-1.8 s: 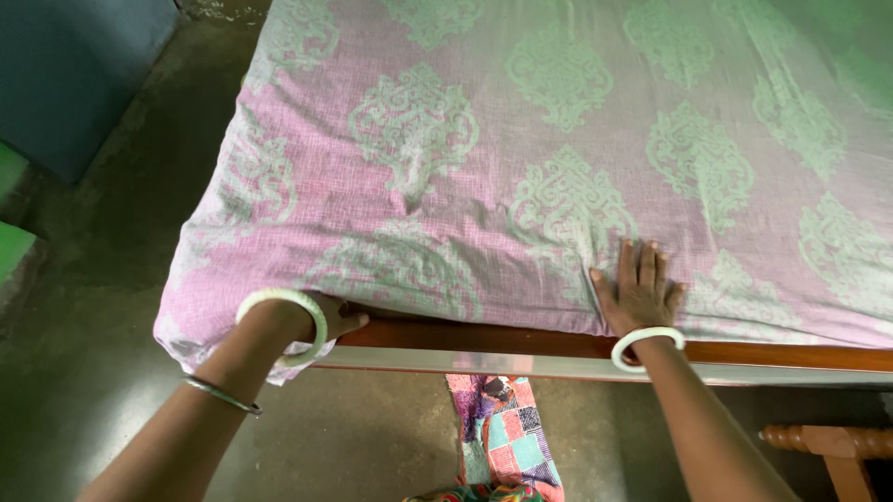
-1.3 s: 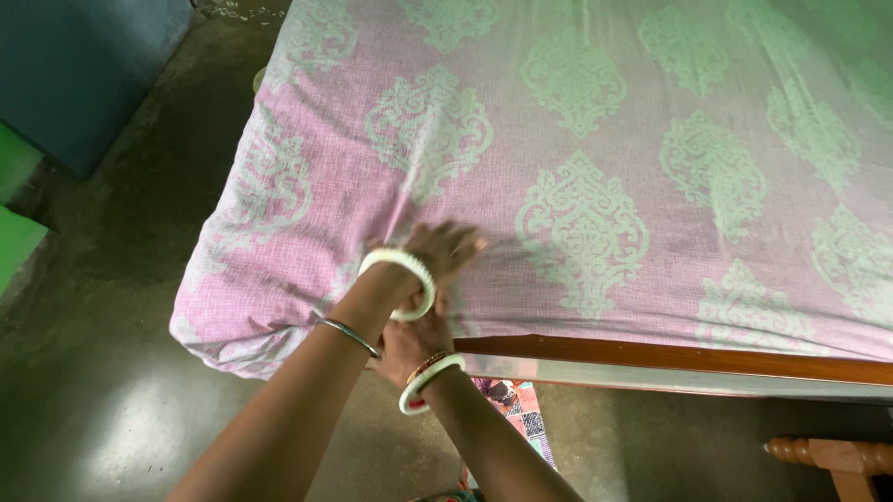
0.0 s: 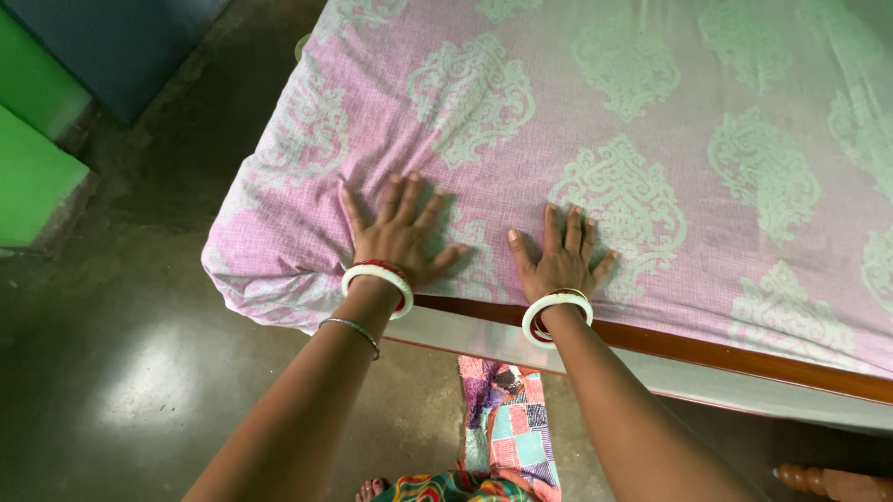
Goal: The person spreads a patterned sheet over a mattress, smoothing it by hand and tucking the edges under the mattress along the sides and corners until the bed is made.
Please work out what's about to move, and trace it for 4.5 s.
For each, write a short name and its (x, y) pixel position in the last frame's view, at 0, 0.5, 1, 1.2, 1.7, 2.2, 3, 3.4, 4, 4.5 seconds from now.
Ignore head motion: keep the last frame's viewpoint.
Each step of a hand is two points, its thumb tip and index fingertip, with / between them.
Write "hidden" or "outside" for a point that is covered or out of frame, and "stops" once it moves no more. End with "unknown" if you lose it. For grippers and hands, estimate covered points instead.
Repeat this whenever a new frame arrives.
pink patterned bed sheet: (586, 160) (586, 143) (521, 146) (490, 136) (497, 115) (505, 114) (465, 99) (462, 87) (515, 107) (473, 93)
left hand: (472, 255)/(455, 198) (463, 251)/(431, 193) (441, 256)/(433, 202) (391, 238)/(405, 192) (317, 272)/(343, 206) (333, 241)/(360, 213) (299, 219)/(269, 119) (213, 90)/(216, 73) (172, 168)/(183, 146) (329, 186)/(341, 145)
right hand: (511, 235)/(553, 205) (515, 239)/(556, 210) (517, 238)/(560, 220) (438, 213)/(491, 193) (389, 217)/(441, 186) (364, 261)/(396, 216) (370, 184)/(383, 161) (304, 229)/(326, 178) (433, 195)/(493, 180) (315, 228)/(299, 219)

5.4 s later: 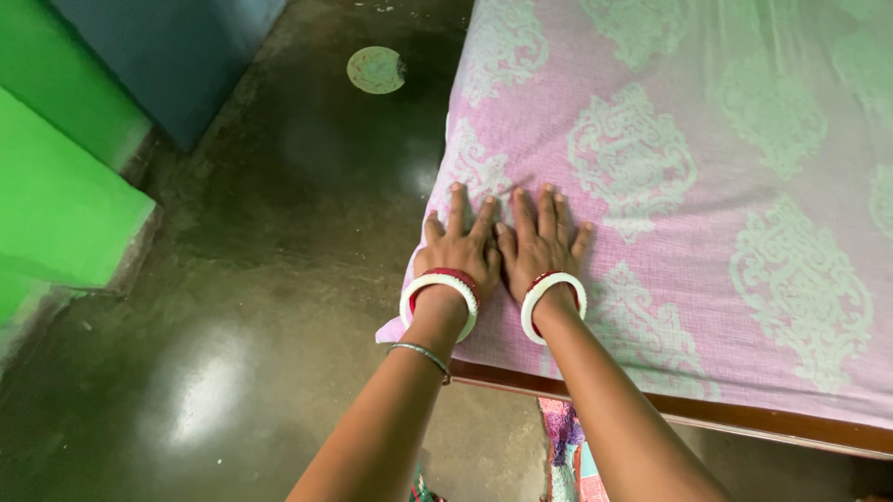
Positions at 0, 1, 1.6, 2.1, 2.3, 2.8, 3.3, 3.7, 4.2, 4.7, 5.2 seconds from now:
pink patterned bed sheet: (670, 195) (594, 176) (603, 163) (644, 117) (650, 102) (674, 73) (655, 46) (610, 36) (629, 23) (645, 14) (648, 19)
left hand: (492, 248)/(491, 196) (497, 280)/(506, 229) (508, 279)/(515, 230) (500, 273)/(513, 219) (530, 229)/(528, 204) (527, 217)/(551, 173) (483, 205)/(515, 166) (443, 200)/(489, 172) (414, 174)/(476, 176) (429, 163)/(464, 165) (417, 160)/(427, 166)
right hand: (502, 229)/(519, 193) (524, 250)/(558, 223) (532, 248)/(562, 223) (533, 243)/(564, 217) (531, 258)/(565, 217) (513, 246)/(550, 214) (479, 240)/(522, 219) (448, 229)/(498, 205) (438, 215)/(486, 206) (420, 185)/(477, 198) (412, 215)/(418, 224)

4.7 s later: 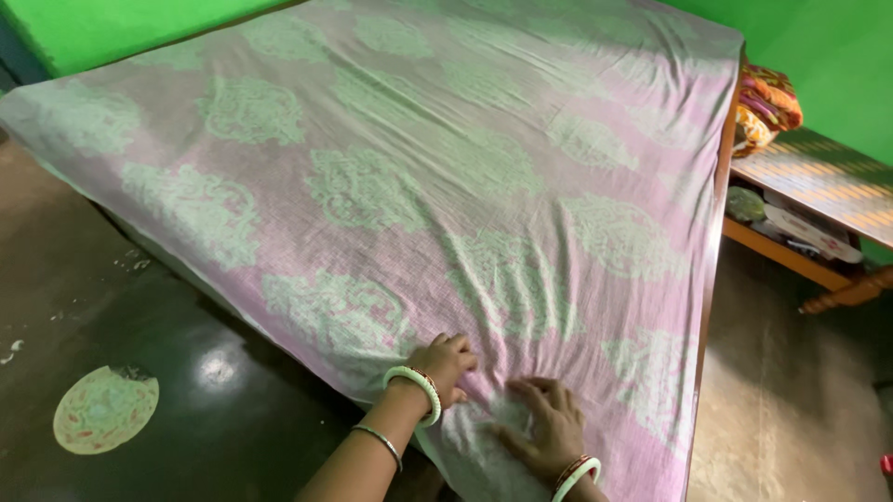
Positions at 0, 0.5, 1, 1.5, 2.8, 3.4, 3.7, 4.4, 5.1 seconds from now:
pink patterned bed sheet: (446, 188) (429, 182) (427, 199) (435, 234) (442, 197) (415, 169) (401, 167) (373, 150) (364, 134)
left hand: (465, 407)/(474, 374) (449, 417)/(453, 408) (432, 368)/(435, 341) (419, 361)/(434, 355) (412, 381)/(416, 370) (320, 313)/(327, 296) (313, 308)/(318, 306) (265, 282)/(266, 274) (242, 244)/(263, 224)
right hand: (498, 424)/(523, 376) (503, 441)/(513, 438) (463, 415)/(472, 378) (474, 366)/(476, 358) (441, 392)/(442, 385) (351, 318)/(357, 298) (350, 328)/(340, 330) (319, 286)/(322, 285) (260, 242)/(263, 218)

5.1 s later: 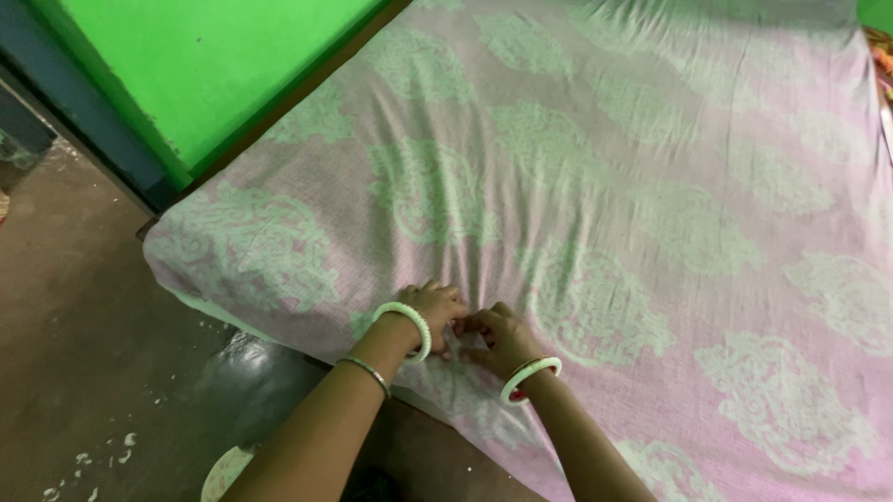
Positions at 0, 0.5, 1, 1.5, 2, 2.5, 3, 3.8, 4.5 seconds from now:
pink patterned bed sheet: (586, 223) (539, 254) (501, 257) (498, 238) (510, 200) (518, 163) (468, 153) (414, 178) (451, 220)
left hand: (446, 360)/(459, 329) (419, 362)/(434, 349) (305, 336)/(324, 303) (306, 323)/(303, 309) (308, 289)/(332, 237) (294, 251)/(274, 200) (266, 222)/(245, 200) (228, 235)/(214, 250) (252, 310)/(283, 250)
right hand: (466, 358)/(462, 325) (457, 364)/(453, 361) (353, 352)/(363, 324) (331, 350)/(349, 336) (331, 304)/(354, 277) (291, 309)/(337, 282) (243, 264)/(262, 230) (235, 268)/(244, 266) (301, 314)/(351, 278)

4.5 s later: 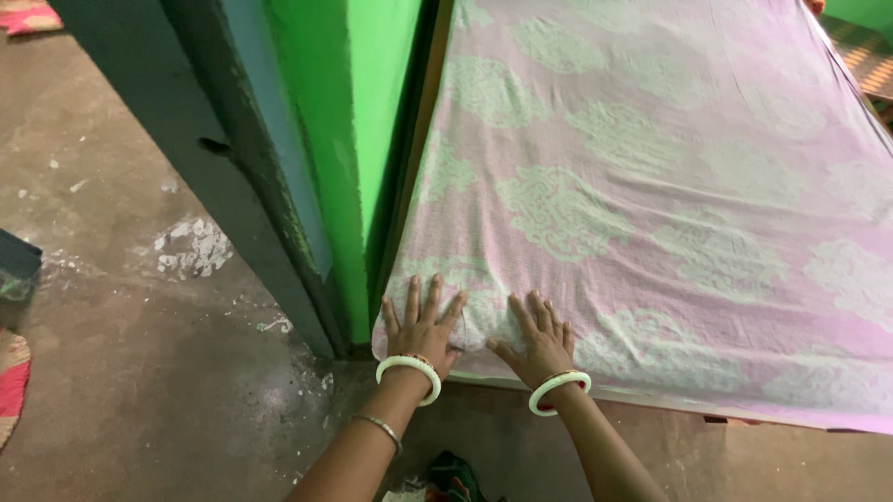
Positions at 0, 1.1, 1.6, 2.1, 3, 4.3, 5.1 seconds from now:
pink patterned bed sheet: (635, 216) (645, 221) (642, 225) (660, 250) (658, 227) (645, 209) (659, 212)
left hand: (461, 358)/(463, 293) (452, 289)/(408, 325) (436, 272)/(452, 310) (452, 260)/(463, 285) (445, 244)/(455, 259) (400, 244)/(365, 260) (492, 310)/(465, 260)
right hand: (489, 344)/(516, 295) (565, 325)/(564, 333) (563, 319)/(569, 326) (578, 335)/(568, 350) (618, 315)/(562, 312) (590, 315)/(595, 320) (529, 308)/(563, 271)

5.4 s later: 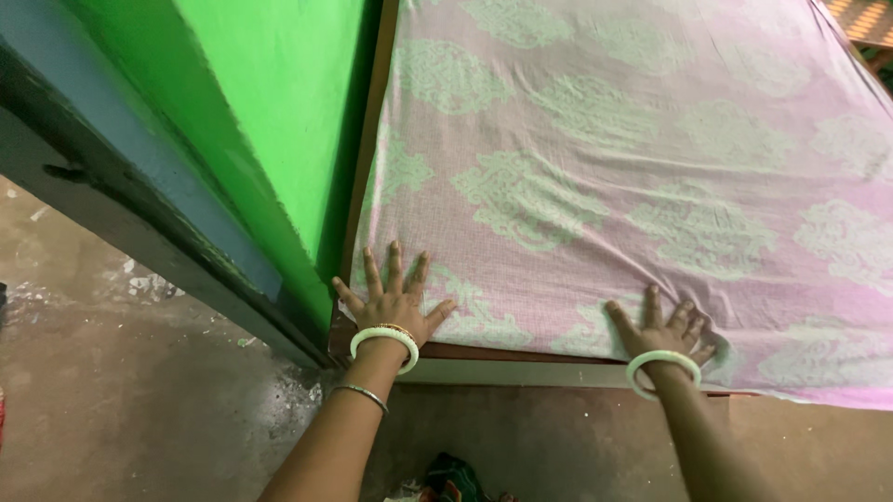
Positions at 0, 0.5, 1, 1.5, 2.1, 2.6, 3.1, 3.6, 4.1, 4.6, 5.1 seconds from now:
pink patterned bed sheet: (614, 188) (627, 200) (619, 199) (616, 197) (625, 211) (621, 203) (626, 193) (640, 193) stops
left hand: (452, 303)/(424, 252) (468, 304)/(426, 254) (633, 368)/(642, 325) (649, 362)/(645, 351) (634, 322)/(635, 305) (619, 313)/(625, 293) (610, 329)/(626, 303) (644, 326)/(629, 288) (647, 334)/(629, 285) (654, 323)/(650, 275) (650, 325)/(684, 292)
right hand: (606, 305)/(654, 283) (606, 307)/(656, 283) (697, 345)/(673, 315) (694, 354)/(689, 345) (722, 306)/(709, 307) (739, 298)/(717, 321) (760, 296)/(700, 323) (738, 291)/(697, 312) (751, 288)/(707, 303) (724, 284)/(721, 291) (755, 275)/(709, 270)

